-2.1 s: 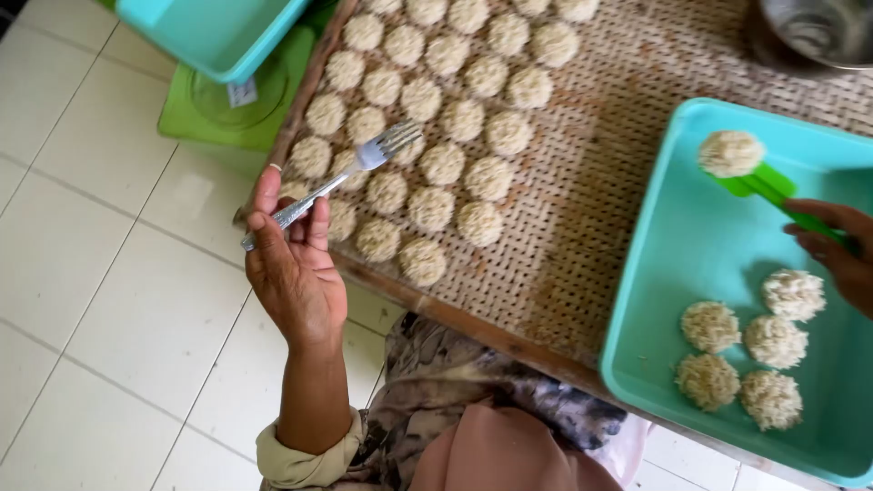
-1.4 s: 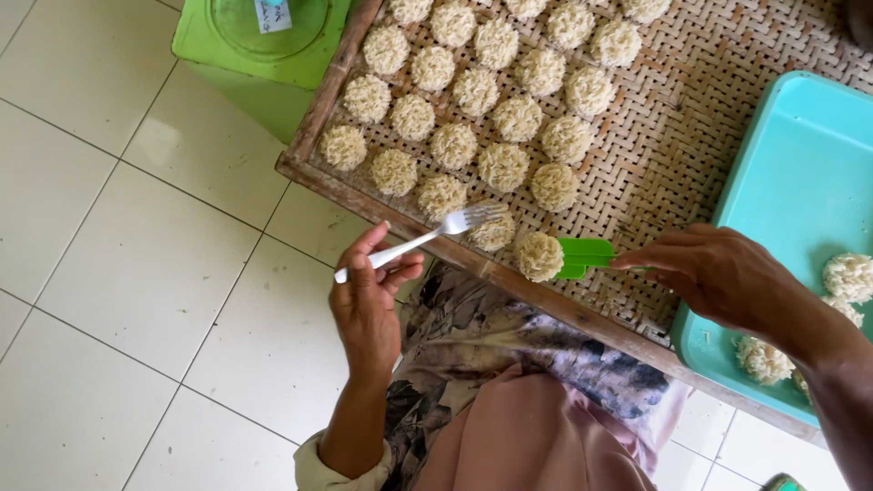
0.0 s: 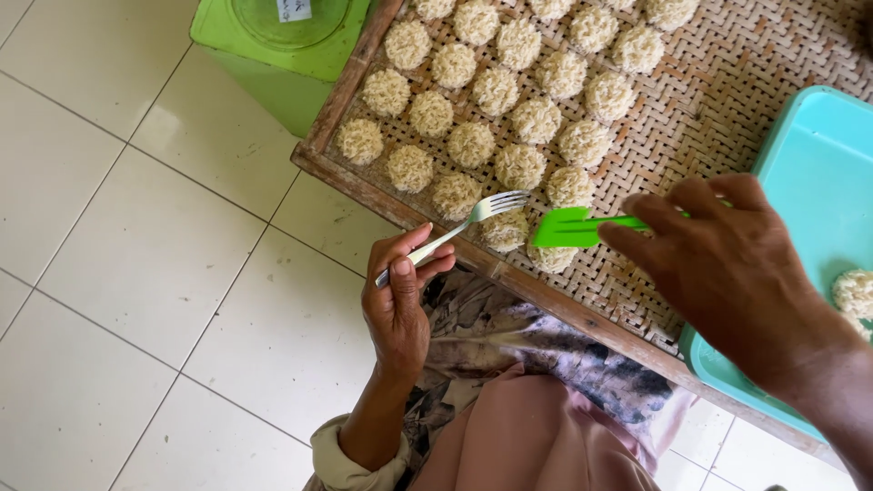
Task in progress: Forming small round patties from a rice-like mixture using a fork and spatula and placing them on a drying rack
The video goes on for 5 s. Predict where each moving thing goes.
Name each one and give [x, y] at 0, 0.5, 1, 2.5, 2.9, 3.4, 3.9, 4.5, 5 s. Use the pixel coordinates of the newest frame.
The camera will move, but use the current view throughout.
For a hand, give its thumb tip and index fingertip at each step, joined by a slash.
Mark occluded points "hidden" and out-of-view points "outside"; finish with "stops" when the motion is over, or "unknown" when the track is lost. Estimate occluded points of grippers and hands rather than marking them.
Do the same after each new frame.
metal fork: [457, 230] [586, 233] [797, 242] [851, 181] [852, 182] [846, 172] [843, 164] [839, 157] [817, 124]
green plastic spatula: [607, 225] outside outside outside outside outside outside outside outside
round rice patty: [855, 293] [855, 293] [855, 293] outside outside outside outside outside outside
left hand: [401, 261]/[422, 229] [532, 251]/[555, 231] [739, 251]/[762, 244] [806, 189]/[825, 177] [810, 189]/[828, 178] [818, 179]/[828, 166] [817, 171]/[823, 157] [798, 165]/[818, 151] [766, 144]/[784, 123]
right hand: [687, 261]/[614, 231] outside outside outside outside outside outside outside outside

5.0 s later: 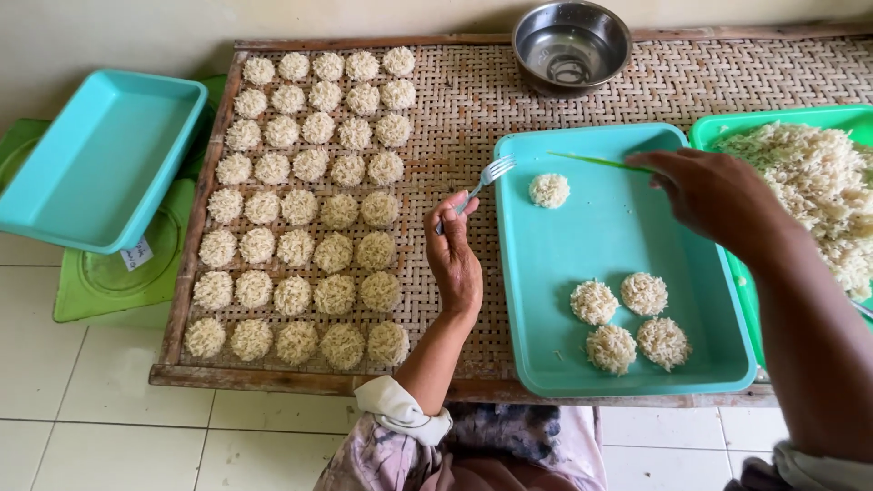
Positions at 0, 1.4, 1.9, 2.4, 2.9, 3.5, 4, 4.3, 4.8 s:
metal fork: [475, 191] [461, 193] [463, 194] [468, 196] [467, 196] [463, 196] [455, 192] [436, 180] [343, 123]
green plastic spatula: [610, 164] [619, 153] [595, 157] [597, 147] [600, 151] [584, 159] [623, 198] [596, 192] [570, 153]
round rice patty: [548, 190] [548, 190] [539, 172] [543, 172] [543, 172] [539, 174] [538, 171] [540, 168] [506, 129]
left hand: [451, 216]/[461, 197] [438, 221]/[447, 200] [441, 221]/[452, 200] [446, 222]/[456, 202] [443, 222]/[455, 201] [440, 222]/[455, 201] [435, 220]/[444, 199] [412, 213]/[421, 190] [316, 159]/[326, 132]
right hand: [656, 176]/[628, 155] [679, 159]/[649, 144] [658, 155]/[618, 145] [659, 159]/[622, 140] [657, 154]/[619, 143] [630, 154]/[602, 149] [668, 210]/[647, 198] [630, 212]/[607, 190] [604, 176]/[579, 151]

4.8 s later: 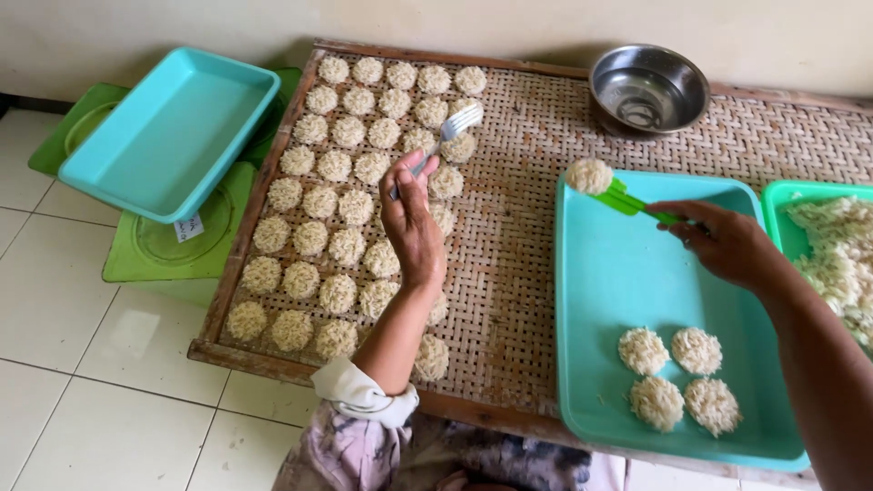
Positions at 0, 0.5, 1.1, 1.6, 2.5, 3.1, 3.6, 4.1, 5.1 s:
metal fork: [436, 147] [376, 111] [376, 107] [375, 108] [396, 115] [582, 272] [586, 290] [581, 291] [545, 267]
green plastic spatula: [644, 207] [540, 90] [523, 69] [542, 59] [584, 46] [844, 396] [752, 371] [763, 360] [714, 202]
round rice patty: [589, 176] [503, 70] [495, 72] [510, 87] stops
round rice patty: [696, 351] [696, 351] [696, 351] [696, 351] [696, 351] [696, 351] [693, 344] [687, 279] [639, 210]
left hand: [406, 177]/[417, 153] [352, 131]/[362, 113] [356, 132]/[368, 113] [353, 133]/[368, 114] [371, 144]/[387, 124] [552, 292]/[570, 280] [561, 307]/[576, 295] [559, 307]/[571, 293] [516, 287]/[532, 269]
right hand: [678, 236]/[655, 206] [561, 104]/[547, 93] [556, 63]/[534, 55] [578, 57]/[557, 46] [634, 62]/[639, 52] outside [827, 399]/[812, 378] [827, 389]/[821, 372] [759, 218]/[756, 210]

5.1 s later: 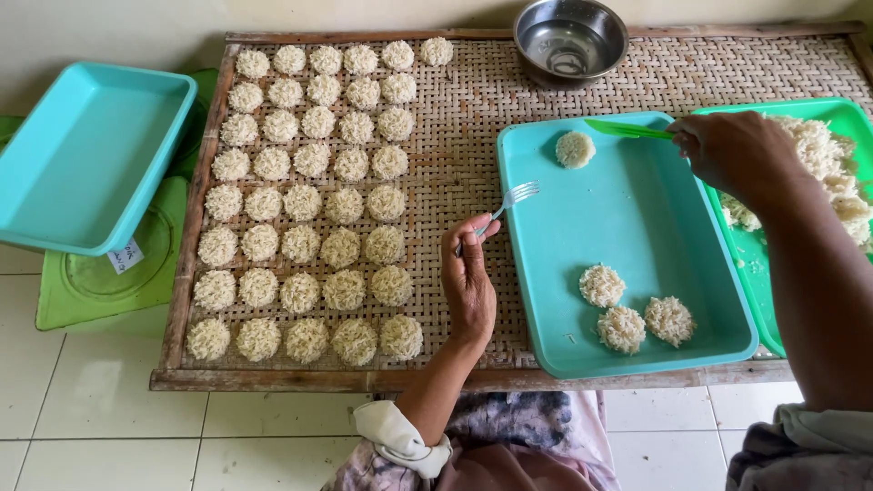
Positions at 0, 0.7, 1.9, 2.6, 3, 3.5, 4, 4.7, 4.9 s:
metal fork: [496, 214] [493, 211] [484, 209] [481, 206] [457, 197] [359, 142] [337, 115] stops
green plastic spatula: [638, 131] [587, 153] [612, 149] [625, 200] [591, 193] [570, 154] [473, 80] [458, 46] [464, 43]
round rice patty: [574, 149] [556, 174] [551, 177] [551, 177] [537, 169] [513, 133] [424, 74] [424, 69] [433, 75]
left hand: [472, 239]/[485, 219] [466, 238]/[481, 217] [459, 237]/[473, 215] [455, 235]/[468, 212] [434, 228]/[447, 206] [334, 176]/[343, 154] [318, 137]/[328, 121] [317, 144]/[326, 121] [316, 145]/[325, 121]
right hand: [678, 139]/[675, 133] [622, 148]/[611, 141] [652, 151]/[640, 140] [667, 212]/[652, 195] [619, 216]/[607, 192] [594, 170]/[583, 148] [493, 84]/[480, 74] [492, 32]/[487, 35] [500, 40]/[505, 36]

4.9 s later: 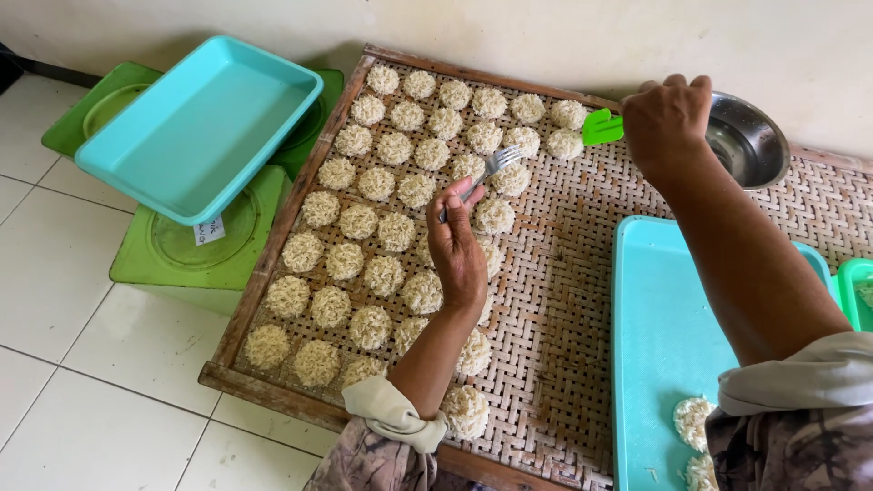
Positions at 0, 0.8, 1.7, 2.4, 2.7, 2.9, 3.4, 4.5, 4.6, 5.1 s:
metal fork: [480, 179] [572, 260] [647, 374] [632, 363] [628, 362] [631, 362] [618, 358] [618, 357] [617, 352] [608, 346]
green plastic spatula: [611, 125] hidden [744, 373] [767, 417] outside [764, 417] [786, 452] [726, 408] [770, 354] [733, 291]
round rice patty: [694, 423] [694, 423] [669, 382] [693, 402] [695, 410] [699, 407] [694, 410] [673, 392] [685, 338] [703, 302]
left hand: [455, 205]/[467, 182] [530, 295]/[550, 268] [612, 400]/[623, 370] [592, 396]/[608, 363] [588, 393]/[602, 359] [587, 395]/[602, 359] [582, 392]/[594, 358] [579, 387]/[594, 354] [577, 387]/[592, 354] [568, 383]/[584, 347]

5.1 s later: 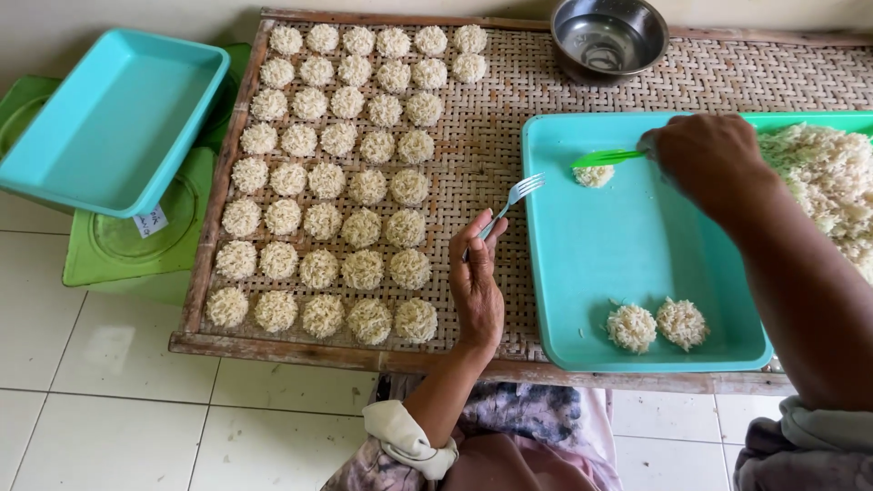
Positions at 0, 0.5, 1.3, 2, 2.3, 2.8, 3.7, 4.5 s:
metal fork: [503, 210] [505, 213] [513, 212] [512, 211] [510, 210] [467, 181] [393, 110] [425, 109]
green plastic spatula: [617, 155] [641, 142] [627, 170] [633, 159] [676, 208] [617, 182] [489, 105] [519, 82]
round rice patty: [593, 170] [589, 170] [596, 179] [607, 177] [594, 175] [575, 158] [423, 104] [417, 104]
left hand: [475, 247]/[487, 219] [477, 246]/[489, 217] [485, 245]/[497, 216] [483, 245]/[496, 215] [483, 243]/[494, 216] [438, 227]/[450, 194] [377, 135]/[383, 108] [411, 118]/[421, 100]
right hand: [668, 144]/[646, 136] [677, 148]/[670, 140] [676, 168]/[648, 154] [680, 151]/[658, 137] [723, 214]/[711, 208] [643, 201]/[629, 178] [521, 105]/[503, 97] [553, 82]/[536, 69]

